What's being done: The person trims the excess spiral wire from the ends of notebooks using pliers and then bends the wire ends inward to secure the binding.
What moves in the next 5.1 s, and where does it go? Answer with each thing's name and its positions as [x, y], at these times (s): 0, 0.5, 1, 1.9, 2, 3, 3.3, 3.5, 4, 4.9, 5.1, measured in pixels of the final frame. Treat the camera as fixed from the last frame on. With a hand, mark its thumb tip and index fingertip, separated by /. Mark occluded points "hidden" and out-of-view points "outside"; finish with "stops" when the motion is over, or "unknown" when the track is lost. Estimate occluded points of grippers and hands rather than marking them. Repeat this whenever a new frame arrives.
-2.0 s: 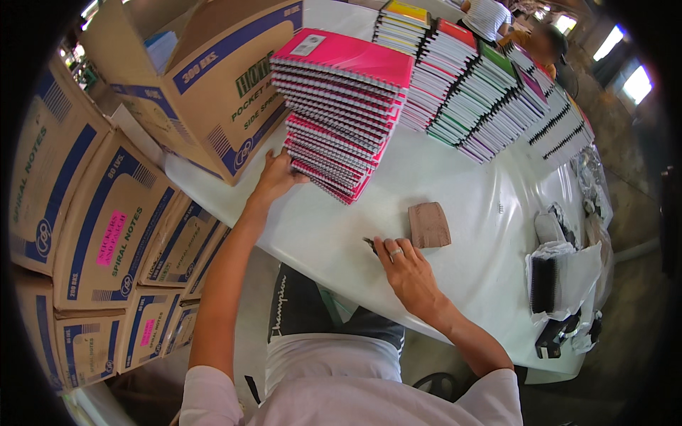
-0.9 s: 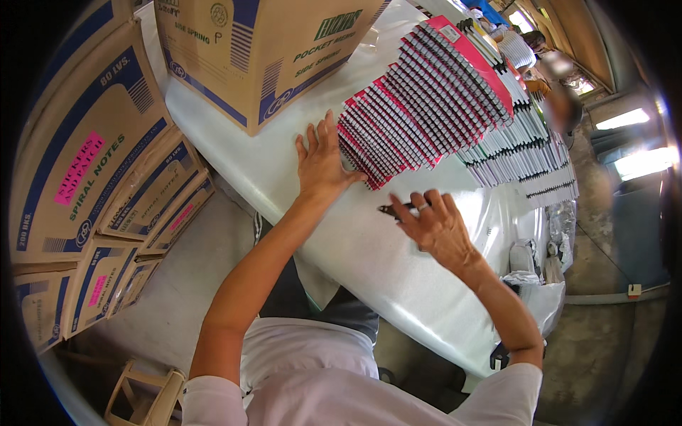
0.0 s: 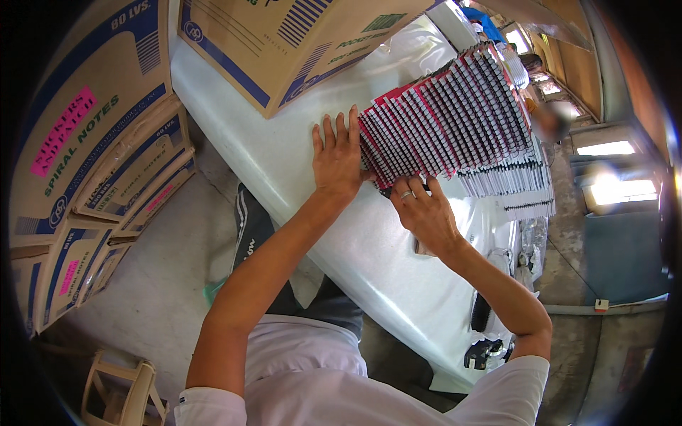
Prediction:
small dark metal pliers: [392, 194] [400, 197] [397, 195] [410, 189] [409, 189] stops
left hand: [371, 177]/[353, 107] [377, 178]/[358, 107] [378, 177]/[357, 107] [390, 177]/[359, 105] stops
right hand: [404, 204]/[400, 191] [412, 208]/[413, 192] [404, 212]/[413, 208] [423, 201]/[420, 184] [424, 200]/[420, 183] [425, 198]/[422, 189] [424, 195]/[419, 187] [423, 196]/[419, 190] [424, 217]/[425, 204] [422, 199]/[415, 190] [422, 204]/[425, 196]

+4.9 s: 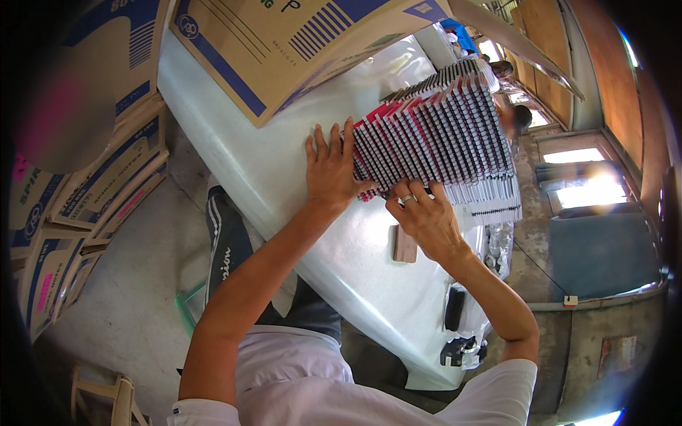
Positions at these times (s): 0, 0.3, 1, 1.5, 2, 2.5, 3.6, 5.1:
small dark metal pliers: [390, 196] [389, 196] [397, 195] [407, 196] [412, 197] [404, 196] [425, 195] [427, 197]
left hand: [371, 186]/[347, 118] [371, 185]/[346, 118] [380, 186]/[346, 116] [383, 184]/[349, 114] [394, 182]/[358, 111] [390, 179]/[355, 109] [399, 182]/[371, 107] [402, 181]/[375, 107]
right hand: [403, 211]/[398, 202] [402, 214]/[405, 207] [411, 211]/[413, 205] [424, 210]/[418, 193] [425, 212]/[427, 192] [416, 216]/[423, 209] [445, 208]/[439, 192] [437, 220]/[443, 212]

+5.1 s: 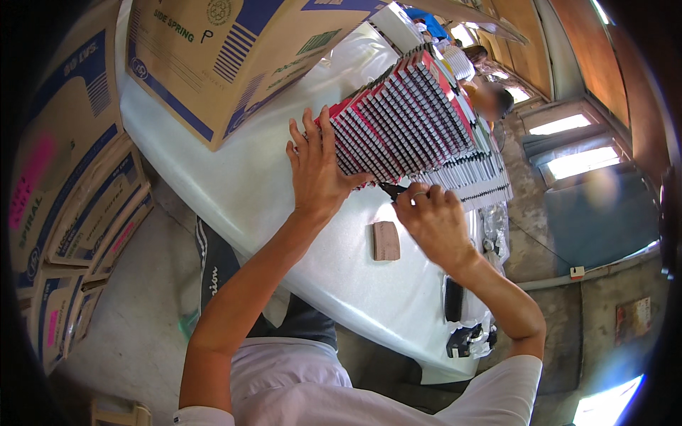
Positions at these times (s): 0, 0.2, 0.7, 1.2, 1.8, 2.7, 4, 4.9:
small dark metal pliers: [395, 192] [398, 193] [399, 189] [413, 191] [413, 188] [412, 184] [421, 182] [434, 183]
left hand: [368, 179]/[324, 110] [378, 181]/[332, 108] [378, 179]/[332, 106] [389, 179]/[337, 103] unknown
right hand: [409, 214]/[414, 205] [415, 205]/[418, 187] [412, 211]/[418, 194] [436, 197]/[427, 185] [436, 197]/[431, 187] [435, 193]/[428, 181] [436, 202]/[440, 180] [456, 192]/[455, 174]

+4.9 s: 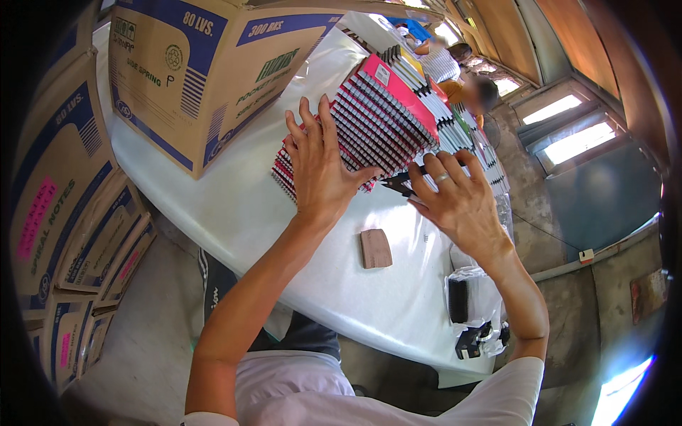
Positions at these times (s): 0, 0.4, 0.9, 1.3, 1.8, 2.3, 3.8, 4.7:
small dark metal pliers: [401, 184] [401, 178] [412, 172] [422, 170] [411, 173] [425, 166] [431, 153] [437, 152]
left hand: [376, 174]/[320, 99] [373, 169]/[319, 100] [377, 167]/[322, 97] [375, 163]/[321, 92] [378, 159]/[317, 89] unknown
right hand: [425, 190]/[421, 171] [423, 200]/[421, 185] [442, 174]/[430, 167] [441, 183]/[439, 162] [431, 201]/[436, 184] [452, 171]/[442, 160] [459, 160]/[450, 151] [466, 162]/[460, 154]

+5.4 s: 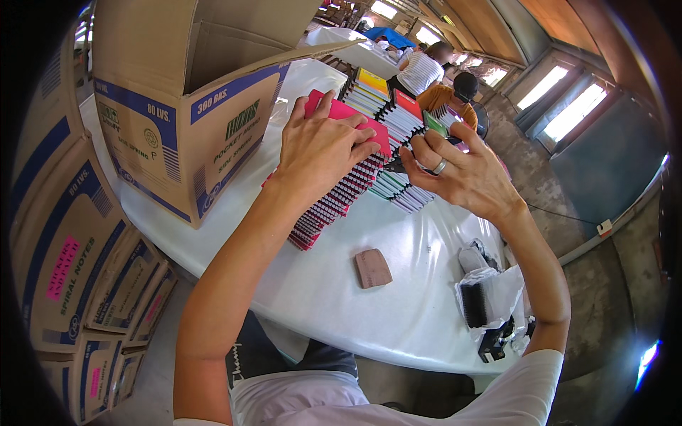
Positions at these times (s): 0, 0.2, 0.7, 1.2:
right hand: [434, 166]/[418, 162] [431, 168]/[421, 164] [431, 155]/[416, 150] [421, 197]/[415, 176]

